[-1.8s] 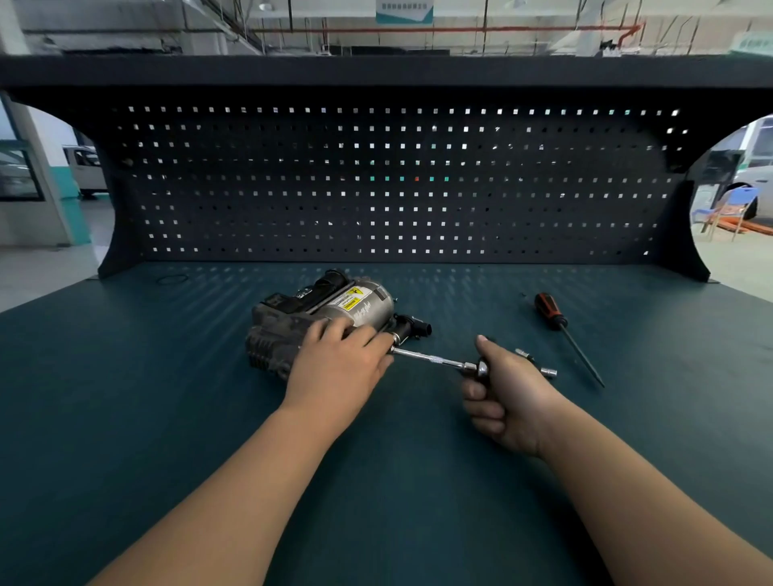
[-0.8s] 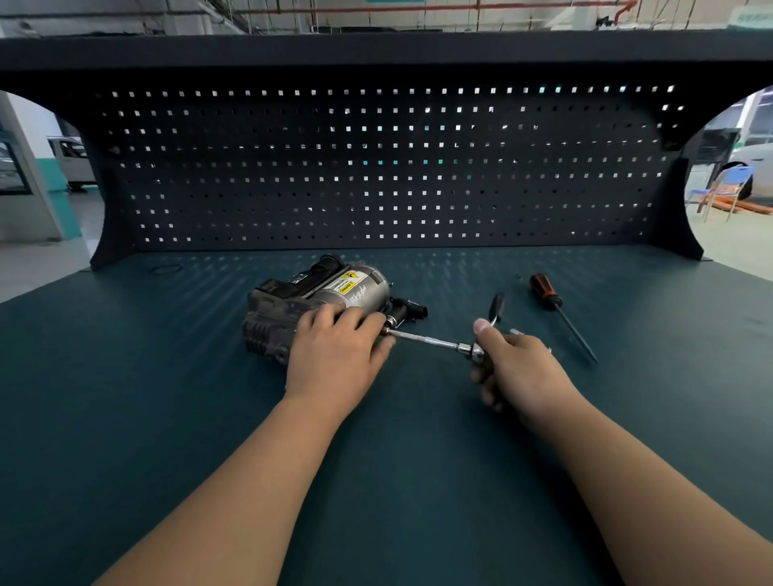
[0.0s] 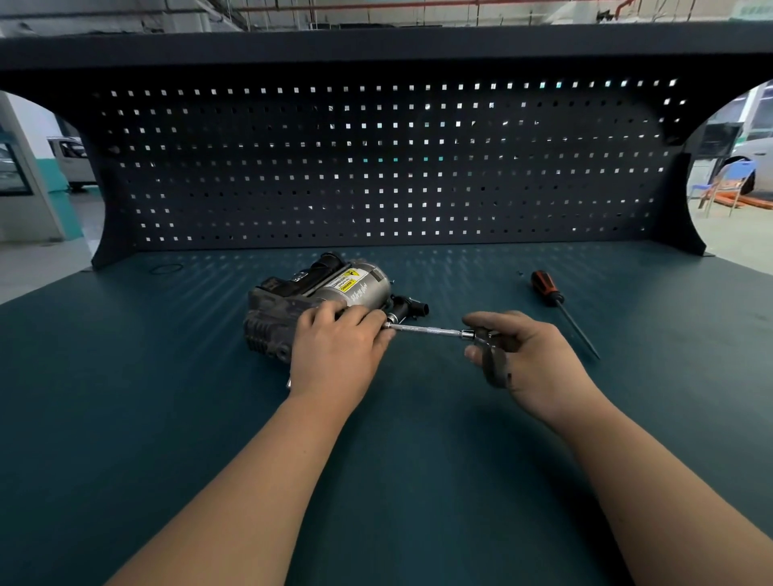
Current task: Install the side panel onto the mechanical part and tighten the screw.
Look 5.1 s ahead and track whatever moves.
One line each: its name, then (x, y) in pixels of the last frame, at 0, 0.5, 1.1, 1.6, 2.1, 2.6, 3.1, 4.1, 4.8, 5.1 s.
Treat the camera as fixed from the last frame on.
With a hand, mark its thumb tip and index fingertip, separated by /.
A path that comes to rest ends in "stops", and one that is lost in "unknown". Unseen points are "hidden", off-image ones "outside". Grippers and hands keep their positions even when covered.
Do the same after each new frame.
ratchet wrench with black grip and extension bar: (479, 336) (476, 349) (483, 321) (483, 321) (476, 343) (478, 330) (475, 350) (486, 313) (484, 312) (480, 329)
right hand: (464, 350)/(459, 324) (475, 316)/(472, 361) (466, 327)/(460, 322) (466, 322)/(470, 332) (472, 313)/(466, 346) (461, 338)/(458, 326) (471, 314)/(459, 345) (465, 317)/(465, 340) (464, 327)/(455, 318) (459, 340)/(457, 325)

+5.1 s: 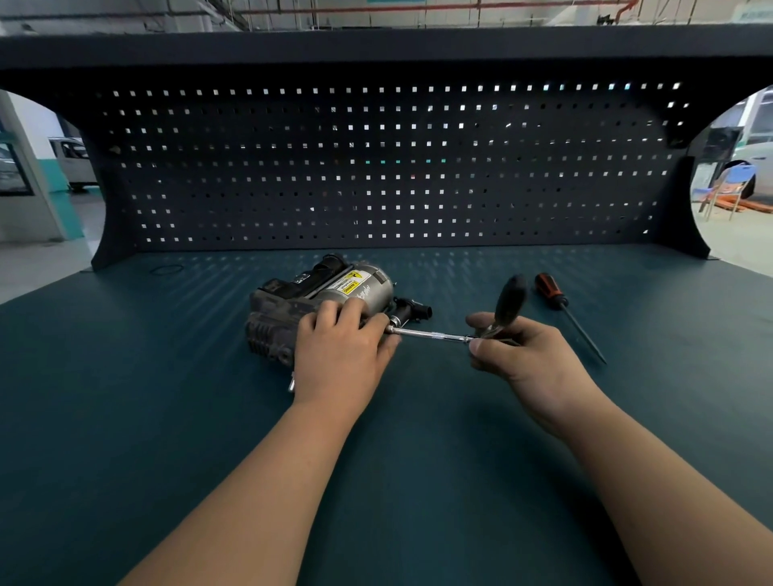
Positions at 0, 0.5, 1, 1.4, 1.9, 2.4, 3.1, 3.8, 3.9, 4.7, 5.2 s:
ratchet wrench with black grip and extension bar: (486, 332) (482, 345) (489, 328) (488, 315) (482, 347) (488, 325) (489, 323) (479, 355) (480, 352) (482, 347) (486, 326)
right hand: (464, 343)/(462, 328) (482, 311)/(475, 352) (467, 339)/(469, 334) (472, 319)/(475, 335) (471, 322)/(469, 337) (465, 337)/(466, 328) (468, 336)/(462, 323) (472, 325)/(470, 361) (472, 322)/(473, 356) (475, 319)/(471, 352) (469, 332)/(465, 343)

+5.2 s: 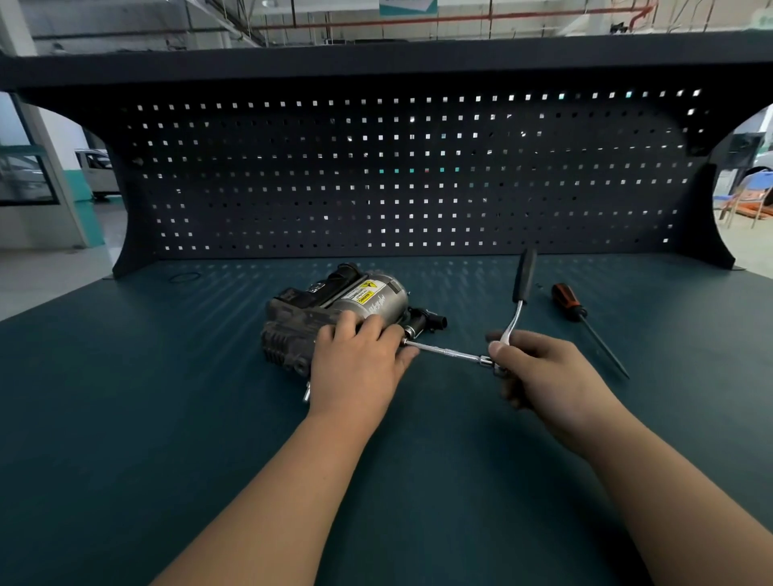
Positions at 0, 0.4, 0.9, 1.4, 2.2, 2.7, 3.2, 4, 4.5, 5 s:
ratchet wrench with black grip and extension bar: (505, 338) (499, 360) (498, 364) (501, 362) (505, 333) (502, 336) (498, 357) (496, 364) (504, 335) (497, 365)
right hand: (487, 344)/(483, 355) (483, 377)/(476, 358) (495, 334)/(492, 372) (480, 373)/(481, 351) (490, 337)/(490, 352) (485, 340)/(486, 348) (492, 334)/(486, 359) (492, 333)/(492, 374) (483, 351)/(478, 344) (487, 338)/(483, 364)

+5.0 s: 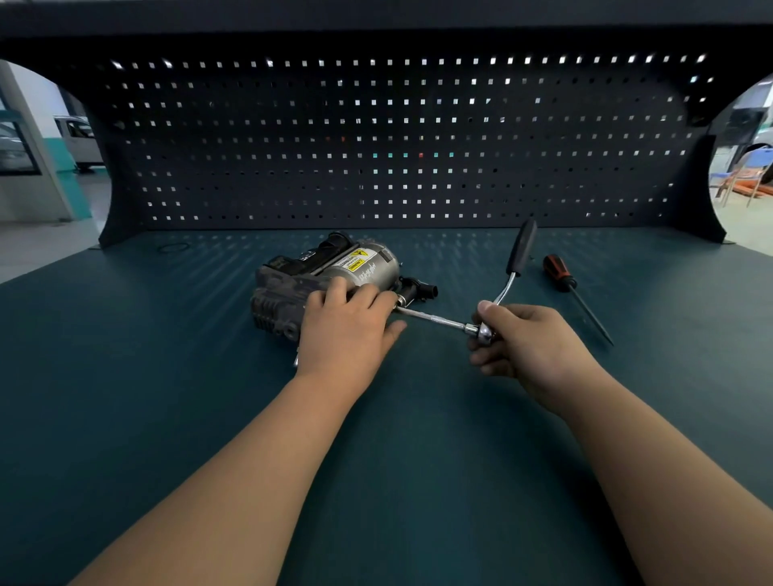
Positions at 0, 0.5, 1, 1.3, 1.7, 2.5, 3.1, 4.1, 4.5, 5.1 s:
ratchet wrench with black grip and extension bar: (484, 330) (484, 331) (496, 357) (488, 338) (488, 336) (488, 333) (487, 334) (485, 333) (482, 356) (485, 340)
left hand: (393, 324)/(380, 303) (397, 317)/(382, 304) (367, 342)/(350, 266) (362, 345)/(337, 259) (370, 341)/(337, 257) (371, 340)/(341, 261) (371, 342)/(342, 264) (372, 341)/(345, 265) (402, 367)/(406, 352) (439, 349)/(436, 348)
right hand: (476, 304)/(471, 329) (478, 301)/(473, 333) (487, 346)/(485, 358) (474, 343)/(472, 360) (473, 347)/(471, 361) (474, 347)/(469, 360) (473, 346)/(469, 361) (471, 334)/(468, 349) (472, 329)/(477, 367) (468, 353)/(470, 346)

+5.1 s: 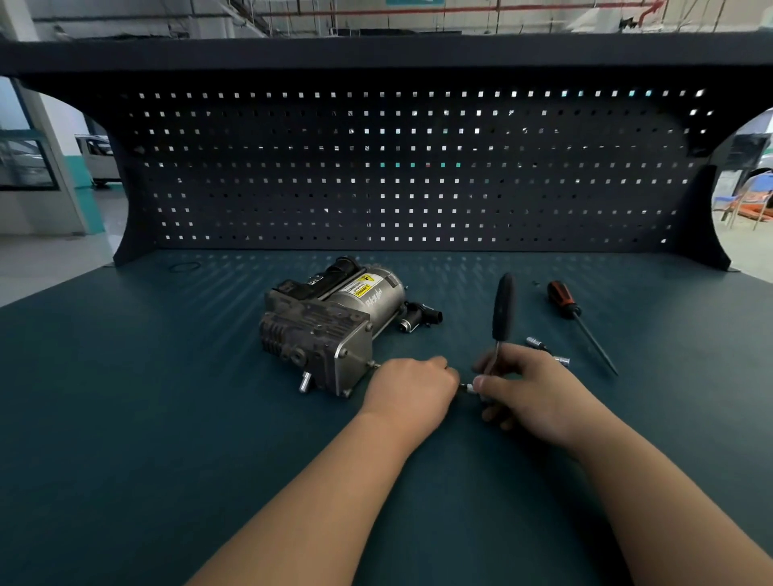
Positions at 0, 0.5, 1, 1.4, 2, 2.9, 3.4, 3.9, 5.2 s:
ratchet wrench with black grip and extension bar: (489, 369) (488, 388) (489, 386) (487, 388) (487, 388) (487, 391) (478, 394) (487, 389) (487, 386)
left hand: (444, 376)/(441, 374) (444, 379)/(443, 375) (458, 383)/(448, 379) (454, 383)/(449, 374) (461, 389)/(455, 384) (463, 388)/(453, 385) (463, 388)/(453, 385) (462, 391)/(453, 383) (430, 385)/(440, 381)
right hand: (472, 382)/(474, 375) (488, 360)/(495, 393) (483, 357)/(494, 370) (476, 359)/(491, 380) (486, 358)/(498, 378) (483, 355)/(494, 383) (476, 402)/(481, 400) (485, 354)/(494, 383) (489, 351)/(494, 378)

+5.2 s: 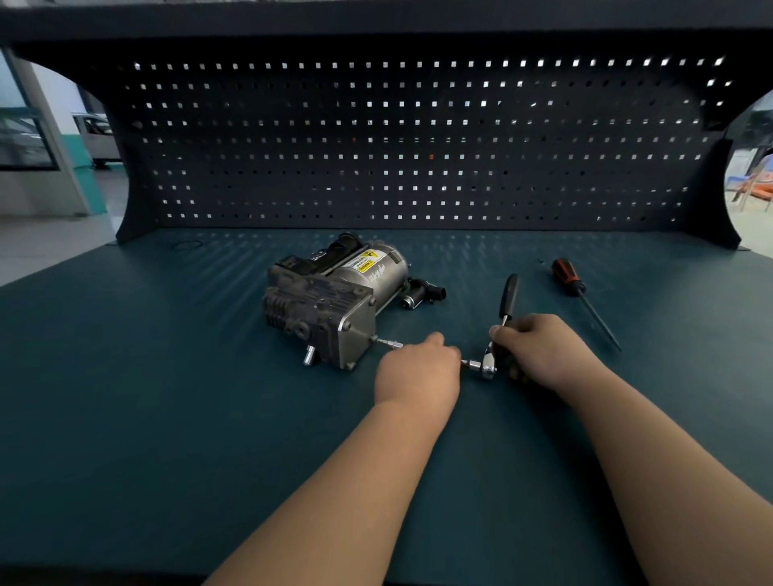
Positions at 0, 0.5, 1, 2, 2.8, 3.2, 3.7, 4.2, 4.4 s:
left hand: (433, 358)/(443, 355) (434, 359)/(444, 349) (440, 351)/(449, 349) (456, 351)/(443, 354) (458, 353)/(444, 353) (448, 354)/(446, 354) (446, 353)/(445, 352) (455, 349)/(444, 350) (458, 350)/(445, 350)
right hand: (491, 326)/(496, 353) (486, 352)/(489, 352) (496, 325)/(498, 352) (495, 322)/(495, 350) (490, 323)/(498, 336) (490, 320)/(494, 341) (483, 364)/(485, 354) (492, 320)/(502, 351) (487, 329)/(493, 322)

